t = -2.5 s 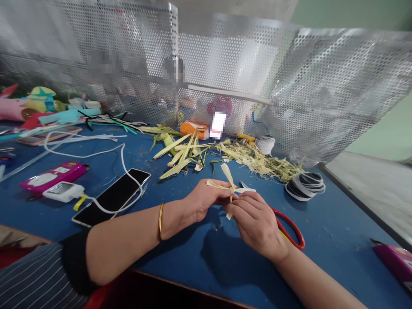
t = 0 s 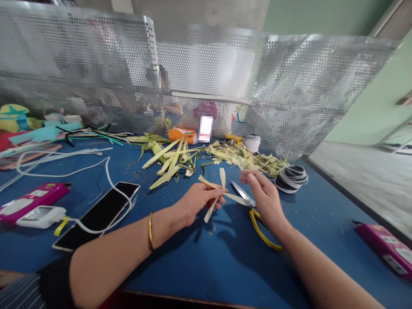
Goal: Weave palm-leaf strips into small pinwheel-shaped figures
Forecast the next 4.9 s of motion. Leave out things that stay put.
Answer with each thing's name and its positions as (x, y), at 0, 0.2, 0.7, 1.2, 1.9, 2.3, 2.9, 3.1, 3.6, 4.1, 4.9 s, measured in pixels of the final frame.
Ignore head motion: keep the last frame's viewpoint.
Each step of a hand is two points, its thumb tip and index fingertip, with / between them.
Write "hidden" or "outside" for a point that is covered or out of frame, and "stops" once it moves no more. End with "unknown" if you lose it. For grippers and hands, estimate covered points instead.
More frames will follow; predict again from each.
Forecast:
woven palm-leaf pinwheel: (223, 191) (222, 192) (220, 188) (220, 179) (220, 186) (222, 193) (227, 213) (224, 200) (223, 192) stops
left hand: (228, 188)/(228, 195) (229, 191)/(227, 192) (226, 192)/(225, 189) (220, 184)/(222, 179) (223, 185)/(224, 183) (225, 189)/(226, 195) (238, 209)/(231, 221) (231, 197)/(227, 207) (226, 192)/(232, 190) (230, 195)/(232, 190) (230, 194)/(231, 192)
right hand: (246, 176)/(241, 175) (227, 191)/(229, 198) (220, 206)/(216, 210) (227, 195)/(227, 203) (221, 204)/(230, 213) (245, 185)/(244, 193) (232, 191)/(235, 197) (231, 197)/(227, 201) (229, 197)/(223, 201) (218, 208)/(211, 210) (228, 194)/(229, 199)

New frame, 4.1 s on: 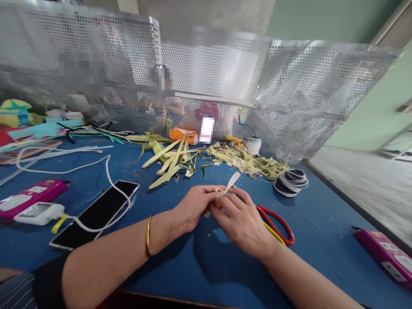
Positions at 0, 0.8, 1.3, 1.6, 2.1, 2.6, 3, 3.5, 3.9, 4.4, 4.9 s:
left hand: (230, 197)/(231, 192) (229, 196)/(230, 194) (231, 204)/(234, 197) (227, 206)/(232, 196) (226, 195)/(228, 193) (222, 193)/(221, 191) (226, 198)/(227, 199) (228, 200)/(229, 199) (224, 192)/(222, 194) (227, 199)/(225, 196) (227, 201)/(225, 199)
right hand: (217, 210)/(210, 212) (228, 196)/(228, 201) (230, 192)/(231, 199) (230, 192)/(233, 200) (231, 194)/(231, 196) (227, 200)/(219, 201) (230, 193)/(230, 200) (228, 191)/(235, 203) (234, 190)/(231, 189) (230, 191)/(231, 195) (229, 196)/(228, 202)

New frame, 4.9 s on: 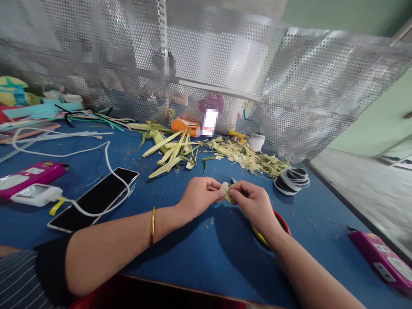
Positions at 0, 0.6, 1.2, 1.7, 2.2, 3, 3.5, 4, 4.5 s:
woven palm-leaf pinwheel: (225, 191) (227, 201) (233, 207) (232, 201) (218, 179) (222, 181) (221, 180) (224, 185) (223, 195)
left hand: (227, 194)/(225, 193) (227, 199)/(226, 204) (238, 214)/(234, 217) (238, 207)/(233, 212) (226, 185)/(224, 187) (229, 186)/(227, 188) (224, 182)/(224, 181) (227, 183)/(225, 181) (232, 194)/(227, 198)
right hand: (230, 190)/(228, 196) (227, 188)/(226, 197) (230, 183)/(230, 191) (235, 181)/(230, 182) (217, 193)/(214, 195) (222, 192)/(220, 200) (218, 199)/(218, 208) (229, 184)/(229, 190) (227, 187)/(229, 195)

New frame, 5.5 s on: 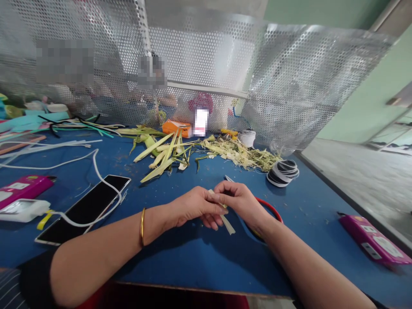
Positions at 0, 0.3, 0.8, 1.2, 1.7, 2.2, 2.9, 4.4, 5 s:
woven palm-leaf pinwheel: (223, 212) (224, 211) (214, 178) (212, 178) (210, 180) (213, 183) (216, 193) stops
left hand: (231, 212)/(225, 217) (234, 222)/(226, 225) (222, 184)/(222, 181) (220, 183)/(221, 185) (216, 183)/(216, 178) (219, 185)/(219, 184) (225, 189)/(220, 196) (225, 189)/(219, 203) (224, 189)/(222, 197)
right hand: (212, 194)/(216, 197) (214, 189)/(220, 196) (220, 185)/(223, 198) (208, 192)/(214, 206) (217, 183)/(218, 192) (216, 186)/(221, 195) (221, 181)/(224, 188) (221, 182)/(226, 192) (234, 177)/(233, 170)

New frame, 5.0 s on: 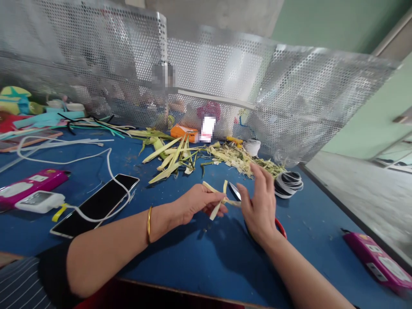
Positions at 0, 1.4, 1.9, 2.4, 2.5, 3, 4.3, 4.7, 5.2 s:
woven palm-leaf pinwheel: (223, 199) (219, 190) (220, 195) (226, 213) (224, 212) (222, 198) (226, 207) (223, 193) (219, 186)
left hand: (231, 196)/(228, 203) (224, 192)/(224, 193) (227, 194)/(221, 200) (233, 209)/(219, 218) (232, 210)/(219, 219) (231, 192)/(221, 205) (228, 209)/(219, 221) (226, 190)/(226, 197) (225, 190)/(221, 184)
right hand: (241, 185)/(240, 177) (223, 191)/(226, 197) (234, 186)/(234, 194) (224, 195)/(230, 202) (224, 194)/(231, 201) (229, 188)/(230, 196) (226, 197)/(227, 203) (244, 183)/(239, 184) (217, 197)/(218, 210)

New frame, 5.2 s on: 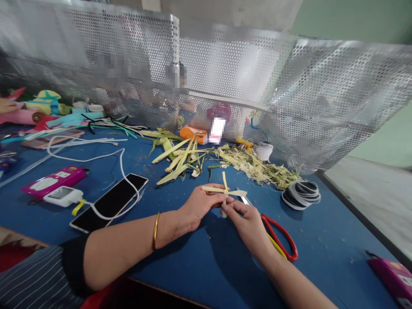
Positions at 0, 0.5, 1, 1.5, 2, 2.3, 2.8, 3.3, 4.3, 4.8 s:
woven palm-leaf pinwheel: (226, 192) (226, 193) (224, 195) (225, 200) (229, 202) (226, 194) (227, 197) (224, 194) (225, 199) (222, 199)
left hand: (232, 198)/(228, 190) (229, 197)/(229, 190) (231, 196)/(228, 195) (231, 190)/(227, 205) (235, 199)/(235, 207) (229, 190)/(232, 194) (234, 199)/(229, 200) (230, 195)/(225, 196) (229, 194)/(230, 197) (229, 195)/(226, 199)
right hand: (223, 204)/(224, 217) (222, 205)/(224, 220) (231, 198)/(232, 209) (238, 193)/(235, 199) (240, 191)/(236, 193) (230, 200)/(229, 206) (234, 203)/(233, 212) (235, 200)/(234, 204) (236, 202)/(232, 205) (239, 206)/(227, 205)

